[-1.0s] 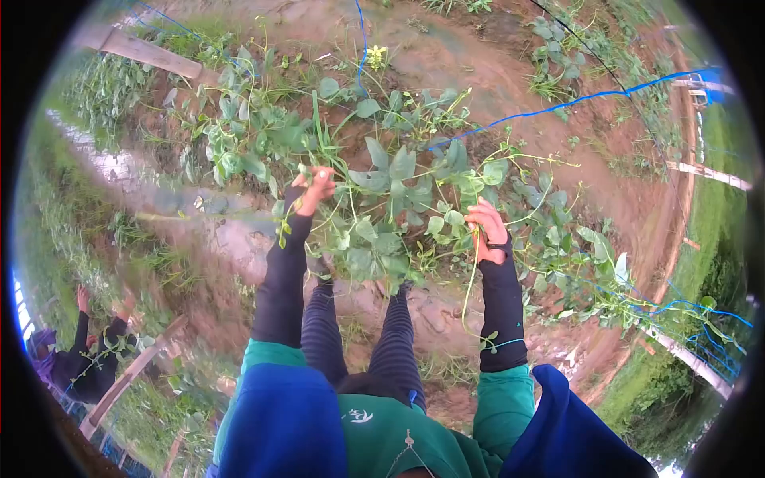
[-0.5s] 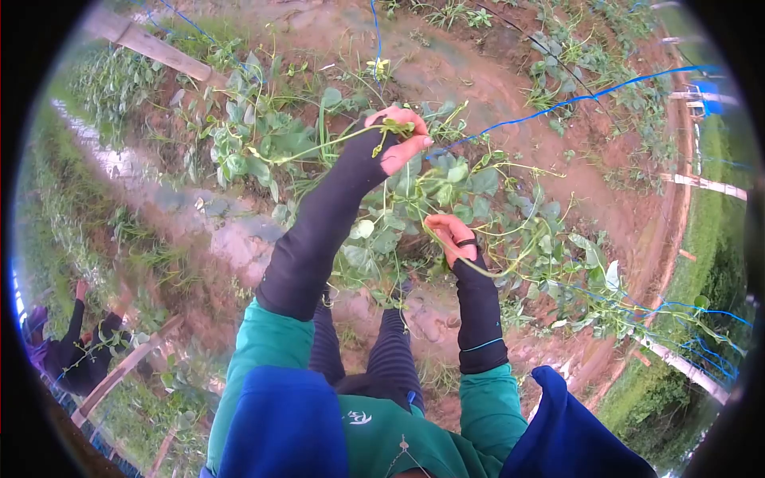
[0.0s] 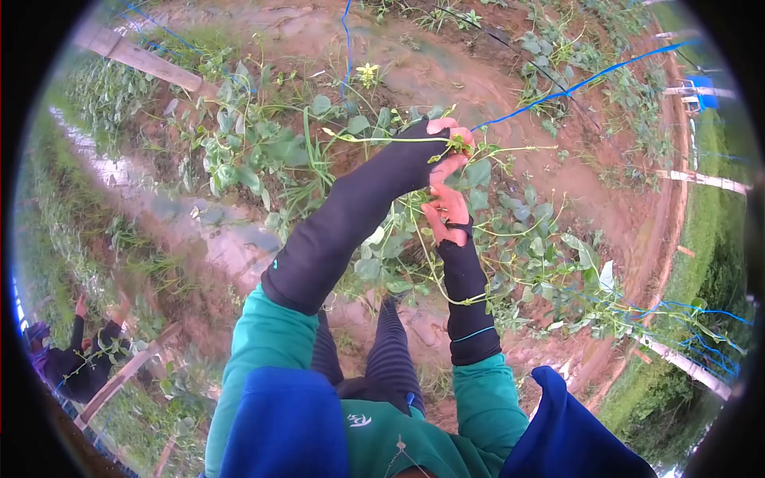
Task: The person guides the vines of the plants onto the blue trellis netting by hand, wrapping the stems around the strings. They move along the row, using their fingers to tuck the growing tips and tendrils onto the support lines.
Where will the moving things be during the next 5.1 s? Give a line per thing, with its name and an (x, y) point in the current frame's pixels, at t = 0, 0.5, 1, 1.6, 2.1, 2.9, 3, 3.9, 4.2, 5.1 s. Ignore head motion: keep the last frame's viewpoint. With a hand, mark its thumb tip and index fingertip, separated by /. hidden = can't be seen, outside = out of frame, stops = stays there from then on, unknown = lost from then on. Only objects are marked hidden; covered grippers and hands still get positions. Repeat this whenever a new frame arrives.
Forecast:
leafy green bean vine bunch: (440, 185) (457, 192) (471, 202) (473, 189) (453, 146) (407, 183) (423, 193) (412, 183) (399, 186) (430, 207)
blue trellis string: (348, 42) (348, 42) (348, 42) (348, 42) (348, 42) (482, 82) (484, 149) (460, 29) (505, 11) outside
left hand: (464, 158)/(468, 150) (468, 157)/(477, 149) (505, 183)/(513, 177) (505, 173)/(506, 164) (480, 178)/(483, 158) (400, 223)/(410, 215) (439, 257)/(451, 246) (399, 133)/(407, 124) (353, 207)/(365, 193) unknown
right hand: (429, 211)/(437, 183) (461, 279)/(446, 258) (511, 213)/(519, 197) (504, 176)/(513, 158) (466, 131)/(456, 127) (398, 229)/(408, 203) (397, 235)/(403, 213) (407, 201)/(395, 194) (431, 188)/(433, 170) (412, 288)/(415, 272)

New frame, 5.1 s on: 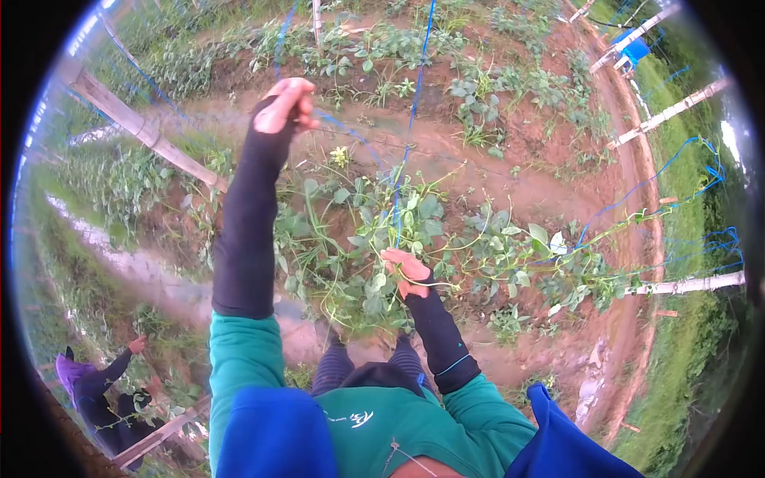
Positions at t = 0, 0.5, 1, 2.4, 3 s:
leafy green bean vine bunch: (400, 233) (398, 208) (398, 208) (401, 224) (401, 224)
blue trellis string: (317, 114) (210, 79) stops
left hand: (292, 86)/(305, 89) (175, 163)/(170, 149) (395, 164)/(397, 162) (377, 185)/(385, 182) (331, 307)/(327, 298)
right hand: (390, 267)/(387, 253) (418, 166)/(412, 161) (394, 181)/(388, 186) (411, 296)/(403, 288) (428, 314)/(427, 317)

